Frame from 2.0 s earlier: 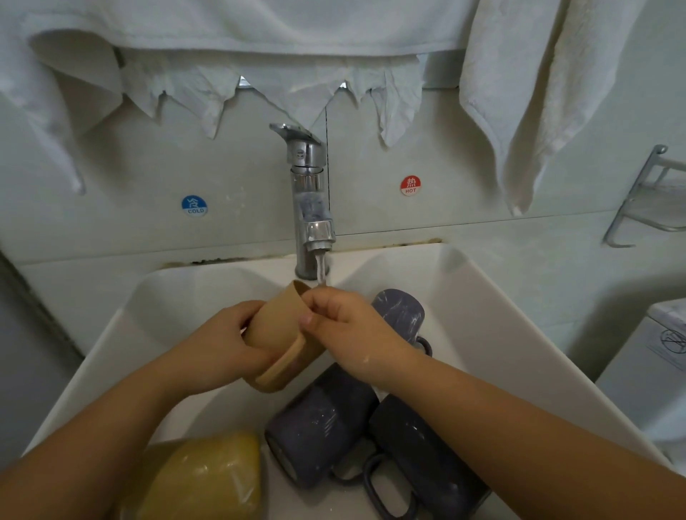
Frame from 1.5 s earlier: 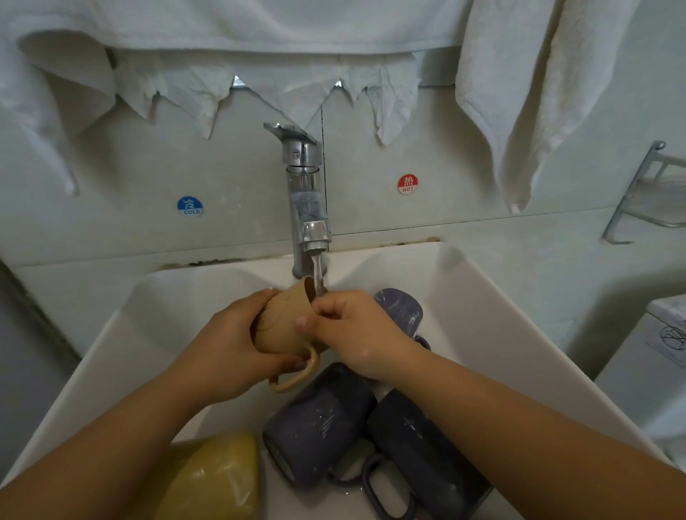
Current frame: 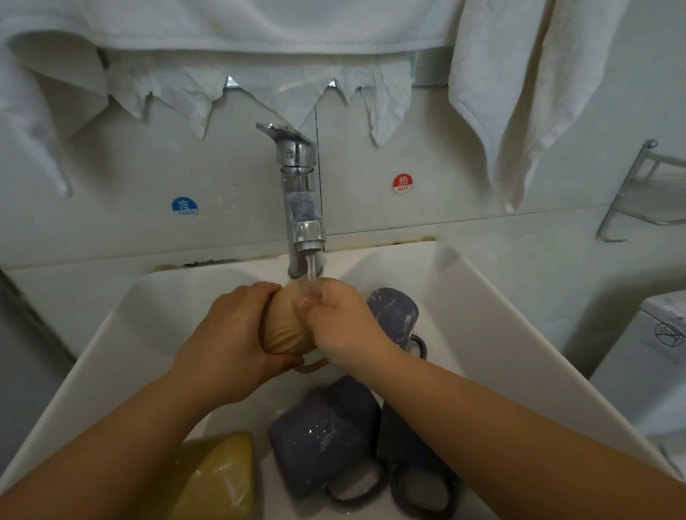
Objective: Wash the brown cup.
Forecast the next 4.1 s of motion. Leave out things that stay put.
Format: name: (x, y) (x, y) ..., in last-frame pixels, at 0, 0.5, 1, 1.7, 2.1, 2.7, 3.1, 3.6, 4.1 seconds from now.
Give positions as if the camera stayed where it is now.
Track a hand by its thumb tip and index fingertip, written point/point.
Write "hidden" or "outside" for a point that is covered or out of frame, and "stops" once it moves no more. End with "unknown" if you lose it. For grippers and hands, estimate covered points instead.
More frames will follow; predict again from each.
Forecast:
brown cup: (287, 321) (285, 329) (297, 343) (296, 341) (308, 346) (289, 332) (305, 341) (282, 332) (302, 345)
left hand: (311, 362)/(288, 289) (319, 375)/(298, 293) (325, 390)/(304, 298) (326, 378)/(317, 307) (322, 390)/(307, 300) (311, 373)/(299, 292) (320, 376)/(306, 305) (302, 344)/(281, 302) (284, 291)/(292, 317)
right hand: (294, 292)/(286, 304) (282, 294)/(291, 323) (282, 300)/(296, 328) (278, 308)/(280, 325) (296, 303)/(292, 311) (294, 323)/(283, 322) (297, 308)/(290, 313) (297, 292)/(311, 264) (316, 271)/(317, 302)

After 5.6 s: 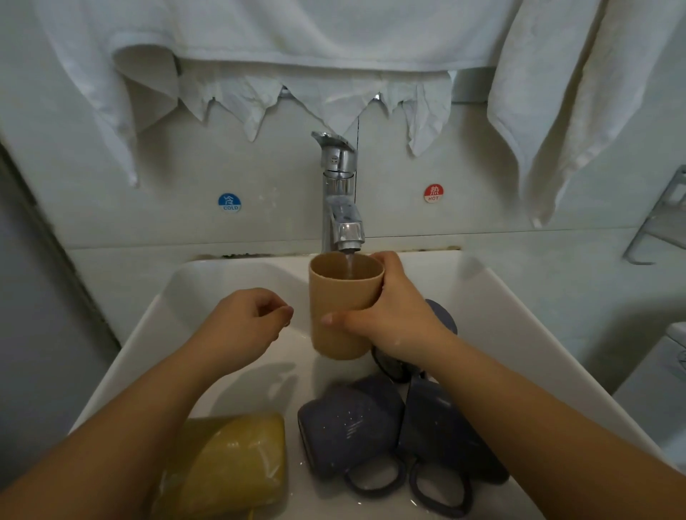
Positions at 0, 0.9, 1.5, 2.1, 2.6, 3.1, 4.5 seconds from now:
brown cup: (344, 305) (354, 303) (390, 304) (374, 305) (348, 309) (365, 318) (274, 335)
left hand: (289, 302)/(294, 311) (289, 299)/(292, 309) (297, 314)/(296, 326) (313, 307)/(313, 321) (364, 279)/(354, 293) (367, 348)/(367, 284) (299, 296)/(262, 344)
right hand: (320, 315)/(355, 256) (334, 310)/(361, 250) (400, 337)/(363, 274) (368, 339)/(362, 273) (359, 305)/(351, 294) (437, 294)/(428, 295) (363, 220)/(344, 140)

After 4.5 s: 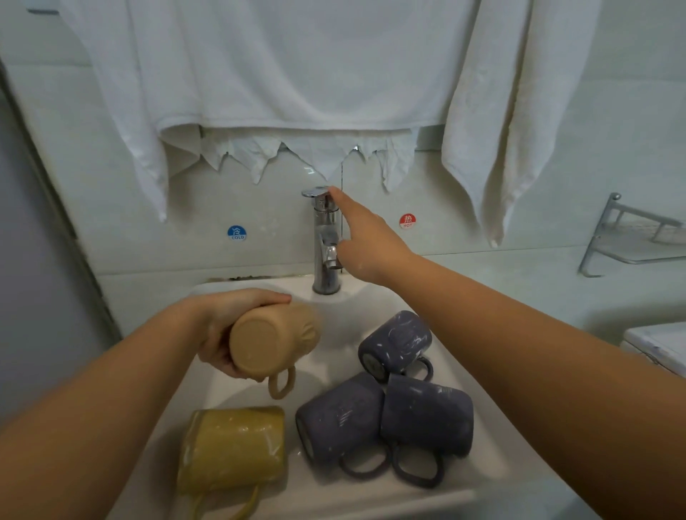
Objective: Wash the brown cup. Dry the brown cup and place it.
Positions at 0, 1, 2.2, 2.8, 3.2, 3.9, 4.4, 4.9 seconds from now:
brown cup: (275, 339) (328, 136) outside outside outside outside outside outside
left hand: (296, 305)/(265, 348) (310, 92)/(326, 151) outside outside outside outside outside outside
right hand: (345, 243)/(328, 184) (399, 225)/(391, 237) outside outside outside outside outside outside

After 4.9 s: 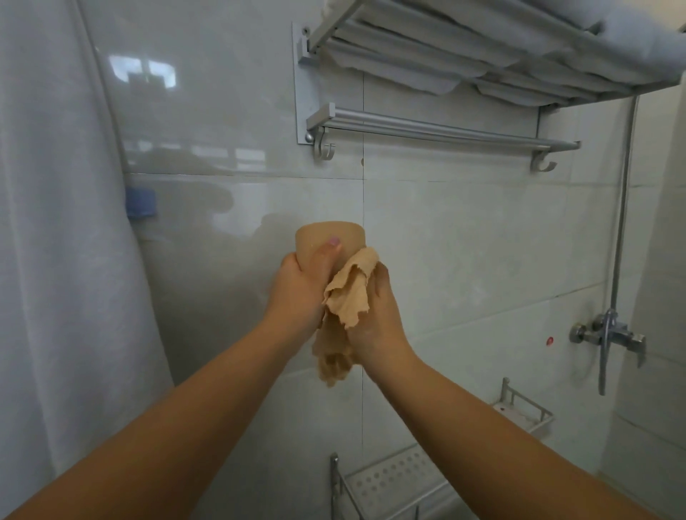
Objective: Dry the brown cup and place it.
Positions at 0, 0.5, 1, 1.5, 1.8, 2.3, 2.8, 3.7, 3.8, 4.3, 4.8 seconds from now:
brown cup: (329, 252) (338, 265) (347, 278) (353, 286) (356, 261) (346, 250) (366, 274) (354, 290) (349, 289) (356, 304) (348, 312)
tan cloth: (345, 306) (341, 271) (372, 284) (384, 282) (365, 282) (367, 267) (399, 289) (361, 357) (370, 313) (379, 302) (380, 311)
left hand: (340, 229)/(330, 260) (345, 241)/(343, 255) (341, 252)/(340, 275) (318, 243)/(313, 275) (323, 248)/(347, 269) (329, 248)/(359, 257) (352, 243)/(317, 279) (346, 273)/(319, 305) (343, 276)/(322, 309) (321, 279)/(337, 306) (365, 300)/(367, 292)
right hand: (340, 269)/(344, 263) (334, 236)/(346, 242) (367, 240)/(341, 254) (390, 253)/(366, 275) (331, 286)/(392, 234) (336, 268)/(387, 211) (403, 226)/(353, 241) (380, 279)/(350, 290) (376, 267)/(352, 283) (361, 293)/(365, 270) (373, 268)/(342, 295)

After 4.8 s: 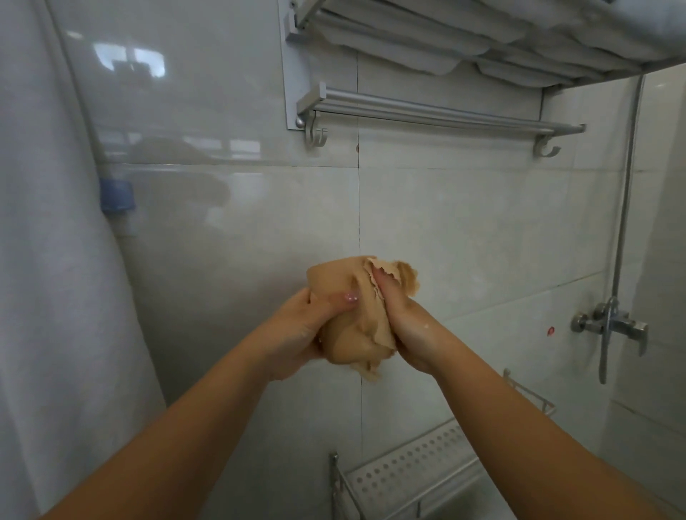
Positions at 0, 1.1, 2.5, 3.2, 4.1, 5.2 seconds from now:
brown cup: (343, 309) (333, 301) (326, 309) (331, 318) (325, 322) (332, 331)
tan cloth: (377, 307) (385, 311) (366, 326) (357, 329) (375, 309) (387, 309)
left hand: (361, 296)/(364, 287) (360, 288)/(349, 275) (348, 354)/(345, 287) (337, 364)/(349, 285) (343, 356)/(344, 311) (325, 317)/(329, 283)
right hand: (369, 262)/(337, 291) (367, 287)/(356, 290) (349, 316)/(333, 326) (336, 346)/(338, 358) (332, 306)/(324, 298) (345, 307)/(334, 300)

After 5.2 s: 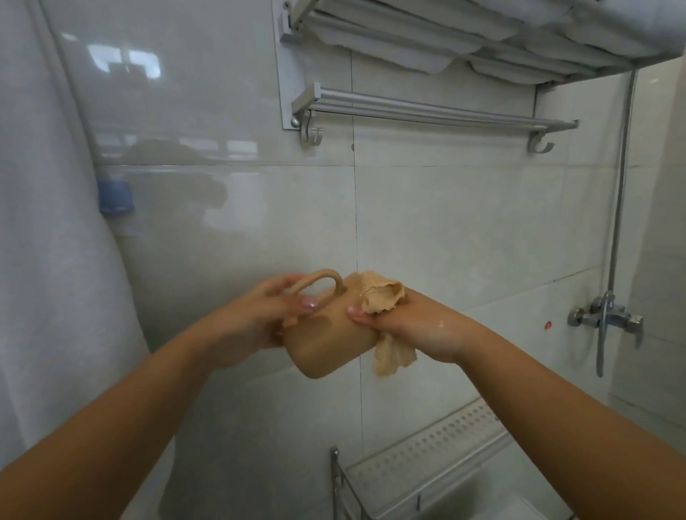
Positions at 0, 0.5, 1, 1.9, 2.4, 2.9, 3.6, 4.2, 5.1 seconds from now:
brown cup: (330, 328) (340, 315) (315, 346) (330, 346) (329, 344) (318, 345) (314, 322) (319, 290) (416, 364)
tan cloth: (384, 306) (391, 302) (368, 324) (361, 344) (351, 376) (356, 374) (402, 253) (375, 294) (452, 399)
left hand: (322, 314)/(327, 281) (342, 362)/(341, 286) (332, 363)/(347, 327) (349, 388)/(356, 300) (334, 402)/(356, 303) (318, 384)/(359, 323) (341, 322)/(318, 297) (366, 291)/(325, 271) (425, 384)/(406, 340)
right hand: (343, 304)/(332, 298) (355, 297)/(345, 306) (327, 330)/(318, 333) (329, 398)/(330, 384) (357, 402)/(372, 415) (357, 387)/(373, 390) (409, 236)/(405, 235) (332, 279)/(360, 252) (433, 332)/(417, 358)

